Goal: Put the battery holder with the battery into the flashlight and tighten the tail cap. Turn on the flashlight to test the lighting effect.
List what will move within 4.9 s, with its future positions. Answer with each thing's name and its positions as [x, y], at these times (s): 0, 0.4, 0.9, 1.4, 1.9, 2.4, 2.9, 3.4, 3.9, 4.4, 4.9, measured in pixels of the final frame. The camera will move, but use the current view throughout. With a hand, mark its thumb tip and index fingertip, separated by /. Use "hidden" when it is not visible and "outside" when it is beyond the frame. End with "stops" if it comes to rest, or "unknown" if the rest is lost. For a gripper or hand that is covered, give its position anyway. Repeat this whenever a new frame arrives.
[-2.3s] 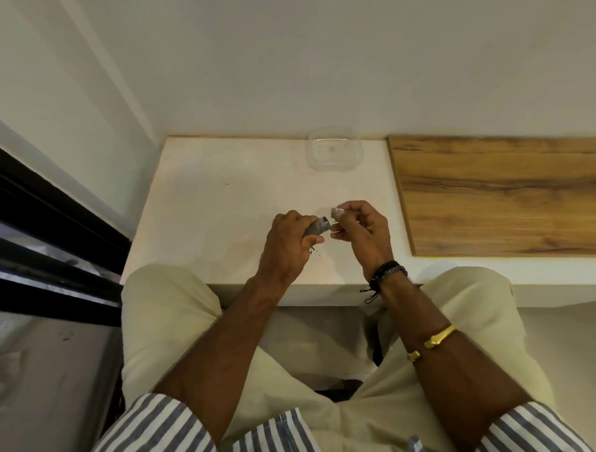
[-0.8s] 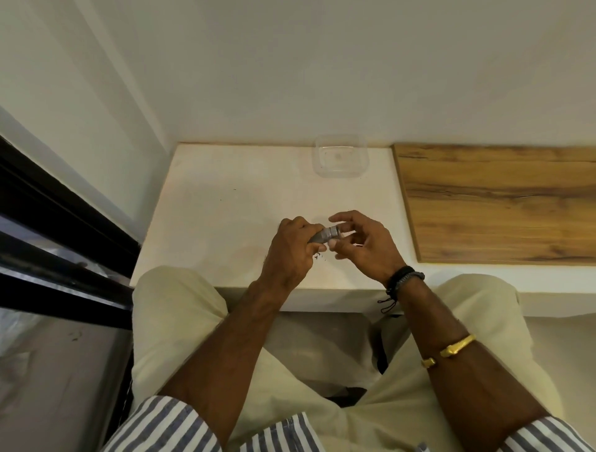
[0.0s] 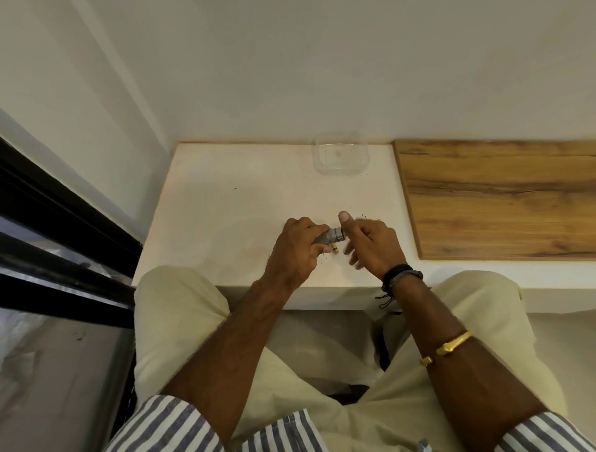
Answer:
gray metal flashlight: [323, 239] [324, 241] [324, 241] [324, 241] [319, 239] [320, 231] [359, 235] [357, 227] [357, 228] [357, 228] [343, 220]
gray flashlight tail cap: [341, 234] [341, 238] [339, 237] [338, 237] [333, 232] [336, 220] [385, 224] [385, 218] [386, 219] [385, 220] [362, 206]
left hand: [326, 242]/[323, 227] [329, 246]/[326, 230] [328, 245]/[326, 229] [327, 244]/[326, 231] [322, 243]/[321, 235] [326, 236]/[318, 219] [271, 208]/[303, 213] [264, 203]/[302, 212] [262, 203]/[300, 211] [263, 202]/[302, 210] [242, 204]/[278, 207]
right hand: [339, 215]/[339, 239] [339, 218]/[345, 251] [338, 219]/[345, 250] [335, 220]/[343, 247] [335, 234]/[334, 228] [330, 228]/[327, 223] [383, 218]/[371, 217] [383, 215]/[371, 214] [383, 217]/[373, 216] [382, 217]/[372, 216] [340, 214]/[343, 204]

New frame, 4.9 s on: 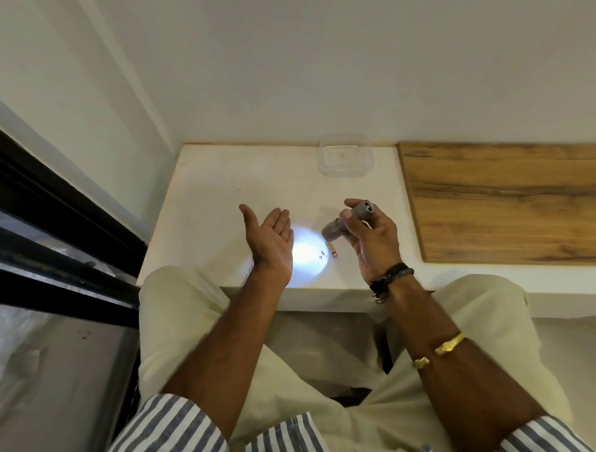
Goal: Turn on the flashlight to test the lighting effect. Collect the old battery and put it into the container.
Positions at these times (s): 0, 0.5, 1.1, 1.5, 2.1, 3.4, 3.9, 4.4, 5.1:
gray metal flashlight: [346, 222] [357, 200] [349, 208] [326, 202] [289, 142] [286, 136] stops
gray flashlight tail cap: [366, 209] [380, 203] [370, 202] [329, 191] [289, 129] [285, 121] stops
single copper-colored battery: [332, 250] [332, 250] [332, 250] [332, 250] [332, 250] [332, 250] [338, 241] [344, 233] [347, 187]
pair of copper-colored batteries: [382, 228] [382, 228] [382, 228] [382, 228] [382, 228] [382, 228] [382, 228] [373, 225] [358, 180]
left hand: [246, 205]/[282, 209] [234, 206]/[265, 207] [286, 210]/[281, 203] [324, 215]/[316, 200] [288, 145]/[285, 137] [319, 196]/[308, 197] [335, 238]/[327, 232] [347, 226]/[341, 223] [346, 185]/[341, 184]
right hand: [344, 217]/[347, 206] [354, 204]/[362, 191] [348, 206]/[354, 197] [319, 205]/[326, 191] [289, 144]/[294, 132] [326, 174]/[328, 167] [372, 231]/[379, 219] [376, 231]/[372, 226] [349, 194]/[348, 184]

